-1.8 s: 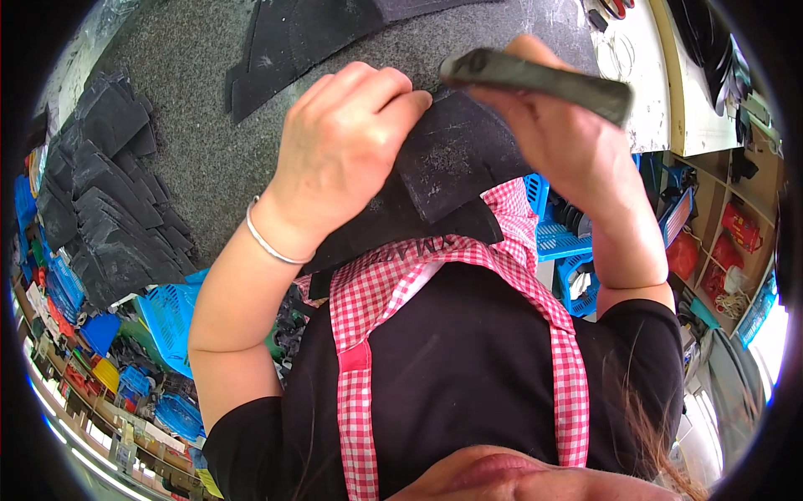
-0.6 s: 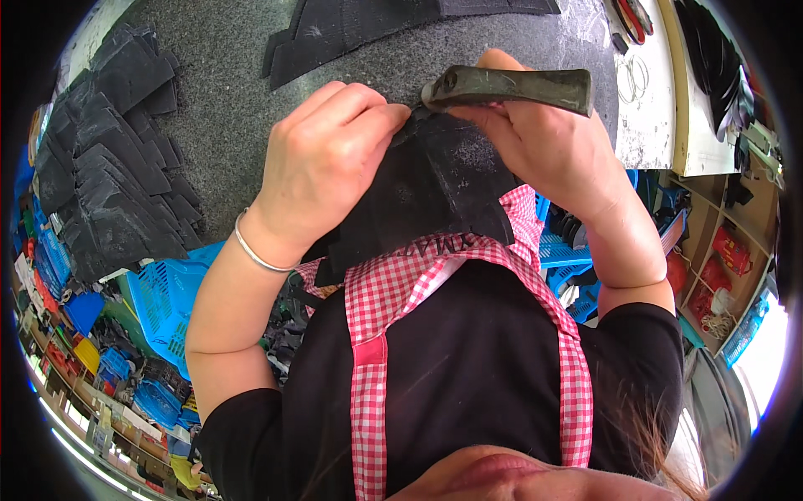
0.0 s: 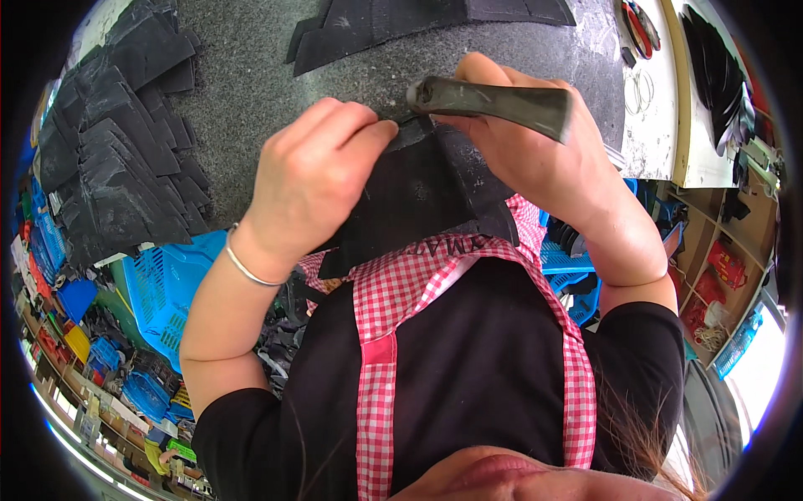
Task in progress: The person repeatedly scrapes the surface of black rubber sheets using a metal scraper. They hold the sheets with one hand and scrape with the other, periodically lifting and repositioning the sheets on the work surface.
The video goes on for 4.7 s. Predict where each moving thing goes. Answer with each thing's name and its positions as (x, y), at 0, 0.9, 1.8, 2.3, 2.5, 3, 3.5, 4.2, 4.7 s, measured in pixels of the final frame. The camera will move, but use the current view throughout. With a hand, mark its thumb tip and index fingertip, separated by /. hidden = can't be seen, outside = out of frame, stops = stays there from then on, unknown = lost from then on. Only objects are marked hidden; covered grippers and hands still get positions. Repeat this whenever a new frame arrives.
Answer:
metal hammer-like scraper tool: (489, 103) (411, 115) (620, 28) outside outside (576, 111) (574, 121) (573, 120) (565, 119)
black rubber sheet: (420, 182) (436, 193) (461, 216) stops
black rubber sheet: (401, 15) (401, 15) (401, 15) outside outside (451, 149) (448, 147) (448, 153) (433, 152)
left hand: (373, 140)/(383, 125) (438, 226)/(476, 196) (475, 108)/(511, 72) outside outside (481, 84)/(473, 49) (481, 62)/(476, 54) (480, 81)/(482, 72) (469, 68)/(471, 59)
right hand: (443, 118)/(471, 105) (396, 135)/(399, 120) (582, 38)/(589, 26) outside outside (536, 119)/(549, 104) (530, 118)/(555, 112) (529, 116)/(557, 112) (527, 120)/(549, 112)

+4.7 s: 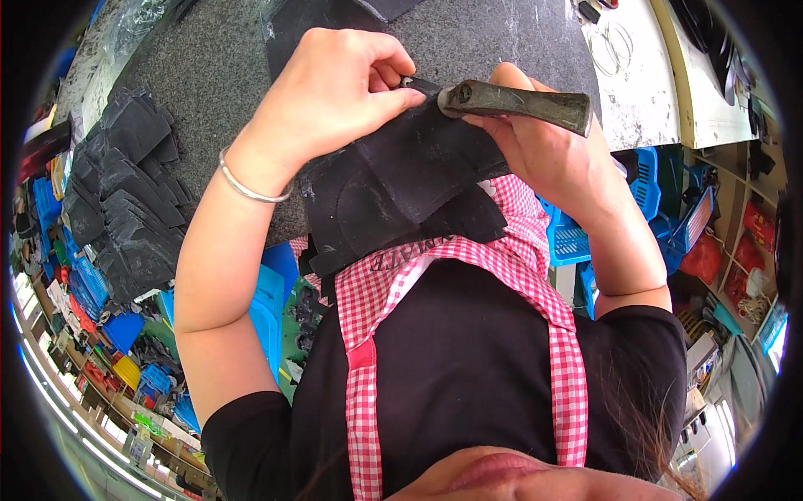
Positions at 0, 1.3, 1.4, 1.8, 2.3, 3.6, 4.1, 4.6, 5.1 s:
metal hammer-like scraper tool: (514, 104) (518, 93) (514, 82) (507, 64) (470, 79) (427, 89) (400, 128) (367, 149) (339, 186)
black rubber sheet: (395, 169) (413, 160) (413, 159) (411, 159) (398, 177) (385, 192) (375, 205) (363, 216) (381, 227)
left hand: (400, 82)/(401, 72) (393, 108)/(389, 64) (394, 108)/(395, 67) (390, 109)/(408, 88) (378, 120)/(382, 109) (341, 152)/(340, 137) (327, 167)/(327, 156) (316, 194)/(309, 187) (346, 232)/(343, 220)
right hand: (473, 116)/(494, 102) (469, 110)/(488, 94) (468, 102)/(478, 85) (464, 88)/(467, 70) (438, 95)/(444, 76) (393, 116)/(405, 96) (371, 137)/(386, 120) (346, 159)/(353, 145) (324, 189)/(324, 170)

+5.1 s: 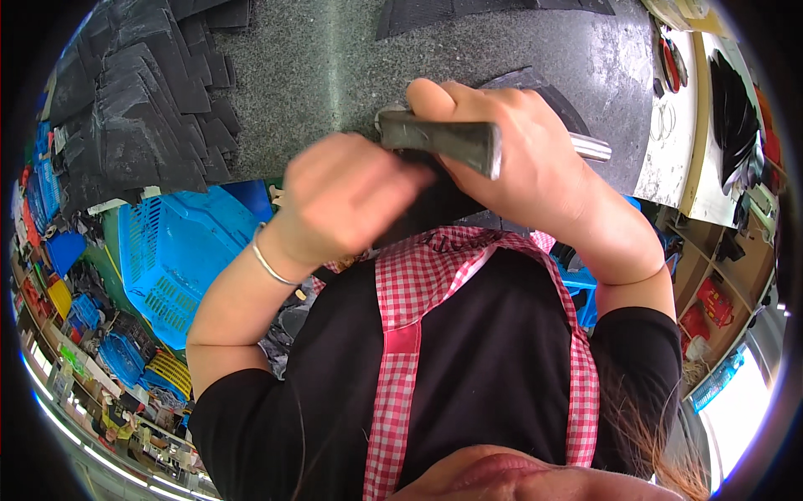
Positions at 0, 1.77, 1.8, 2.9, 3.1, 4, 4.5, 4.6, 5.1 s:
metal hammer-like scraper tool: (439, 135) (614, 110) (613, 108) (570, 106) (563, 103) (539, 85) (524, 96) (509, 105) (466, 123)
black rubber sheet: (445, 194) (489, 219) stops
black rubber sheet: (470, 6) (524, 136) (523, 137) (478, 159) (469, 159) (450, 169) (448, 171) (444, 176) (435, 188)
left hand: (412, 187)/(423, 173) (523, 100)/(543, 70) (522, 97)/(542, 69) (470, 93)/(487, 84) (455, 95)/(473, 87) (439, 104)/(457, 96) (416, 126)/(434, 110) (412, 126)/(426, 112) (397, 164)/(401, 148)
right hand: (416, 132)/(435, 113) (580, 106)/(588, 96) (579, 106)/(587, 95) (532, 102)/(553, 99) (522, 100)/(543, 93) (509, 97)/(524, 83) (488, 102)/(509, 93) (481, 107)/(501, 98) (436, 120)/(460, 109)

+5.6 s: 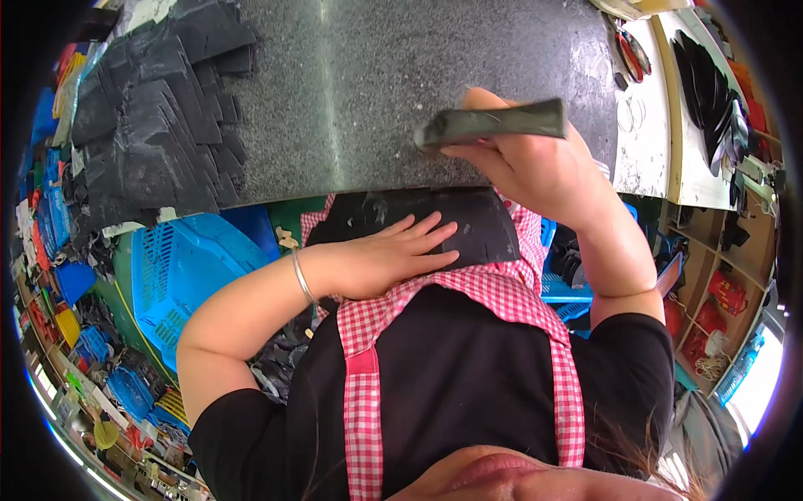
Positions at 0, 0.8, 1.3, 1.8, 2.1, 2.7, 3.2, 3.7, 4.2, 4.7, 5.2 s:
metal hammer-like scraper tool: (492, 123) (600, 122) (570, 73) outside outside (590, 29) (587, 123) (581, 106) (566, 105) (546, 107) (546, 98)
black rubber sheet: (427, 225) (483, 215) stops
black rubber sheet: hidden hidden outside outside outside (515, 129) (499, 151) (499, 153) (485, 158) (477, 156) (475, 156)
stack of black rubber sheets: hidden outside outside (385, 22) stops
left hand: (411, 278)/(463, 258) outside (465, 10)/outside outside outside (508, 185)/(515, 130) (508, 106)/(521, 88) (501, 106)/(518, 99) (476, 104)/(486, 98) (451, 115)/(474, 94) (453, 113)/(461, 104)
right hand: (451, 146)/(464, 132) (560, 121)/(576, 120) (527, 75)/(540, 66) outside outside (551, 42)/(559, 32) (552, 123)/(569, 117) (553, 111)/(562, 101) (530, 112)/(546, 105) (512, 113)/(527, 103) (510, 108)/(520, 97)

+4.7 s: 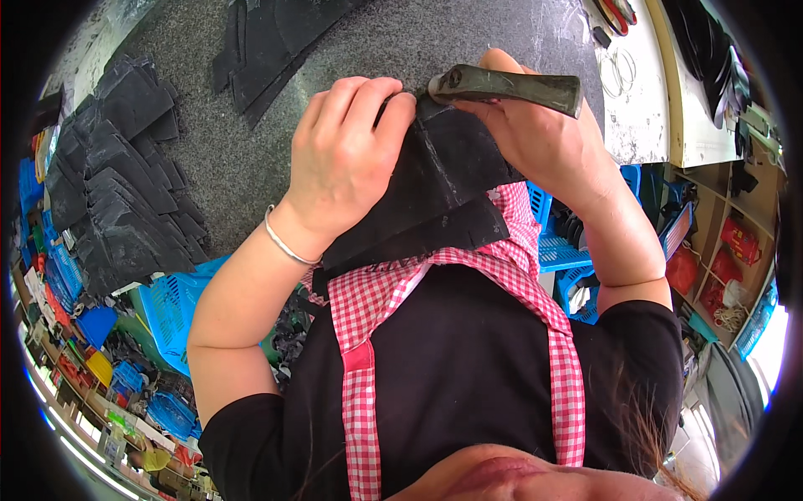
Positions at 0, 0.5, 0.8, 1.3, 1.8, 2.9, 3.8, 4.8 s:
metal hammer-like scraper tool: (504, 86) (503, 76) (485, 65) (460, 77) (426, 101) (520, 28) outside (514, 64)
black rubber sheet: (424, 169) (420, 170) (414, 174) (395, 185) (392, 192) (442, 240) stops
black rubber sheet: (286, 25) (286, 25) (286, 25) (286, 25) (286, 25) (286, 25) (442, 133) (418, 164)
left hand: (394, 117)/(412, 91) (394, 117)/(399, 106) (388, 118)/(390, 109) (364, 136)/(370, 124) (337, 158)/(335, 142) (397, 117)/(403, 94) (438, 211)/(446, 160) (414, 97)/(430, 84)
right hand: (464, 101)/(480, 86) (458, 97)/(470, 81) (448, 96)/(460, 82) (427, 107)/(442, 87) (391, 133)/(412, 113) (457, 60)/(461, 36) (471, 9)/outside (481, 77)/(491, 61)

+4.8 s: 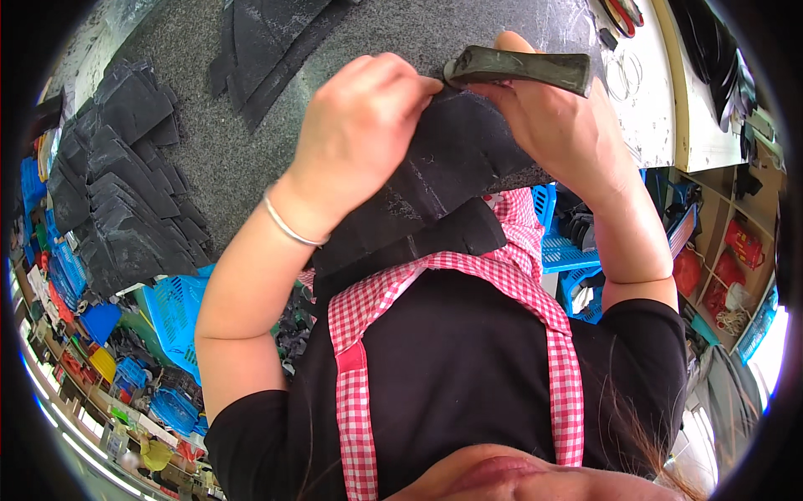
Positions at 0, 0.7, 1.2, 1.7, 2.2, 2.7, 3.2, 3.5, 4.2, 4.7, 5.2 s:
metal hammer-like scraper tool: (517, 68) (476, 87) (470, 82) (440, 93) (415, 132) (359, 185) (437, 85) outside outside (533, 2) (522, 76)
black rubber sheet: (420, 169) (410, 185) (399, 196) (391, 203) (381, 221) (385, 233) (415, 243) (404, 247) stops
black rubber sheet: (274, 31) (274, 31) (274, 31) (274, 31) (274, 31) (274, 31) (274, 31) (274, 31) (247, 8) (453, 142) (421, 168)
left hand: (416, 101)/(431, 88) (376, 137)/(381, 123) (364, 149)/(367, 135) (355, 155)/(361, 144) (334, 187)/(334, 174) (360, 238)/(357, 219) (399, 296)/(440, 271) outside outside (434, 191)/(430, 156) (409, 103)/(420, 64)
right hand: (484, 81)/(493, 64) (434, 110)/(455, 92) (426, 112)/(436, 91) (403, 125)/(412, 104) (379, 148)/(387, 133) (345, 183)/(349, 166) (399, 134)/(402, 113) (441, 23)/outside outside (484, 40)/(493, 24) (474, 96)/(492, 78)

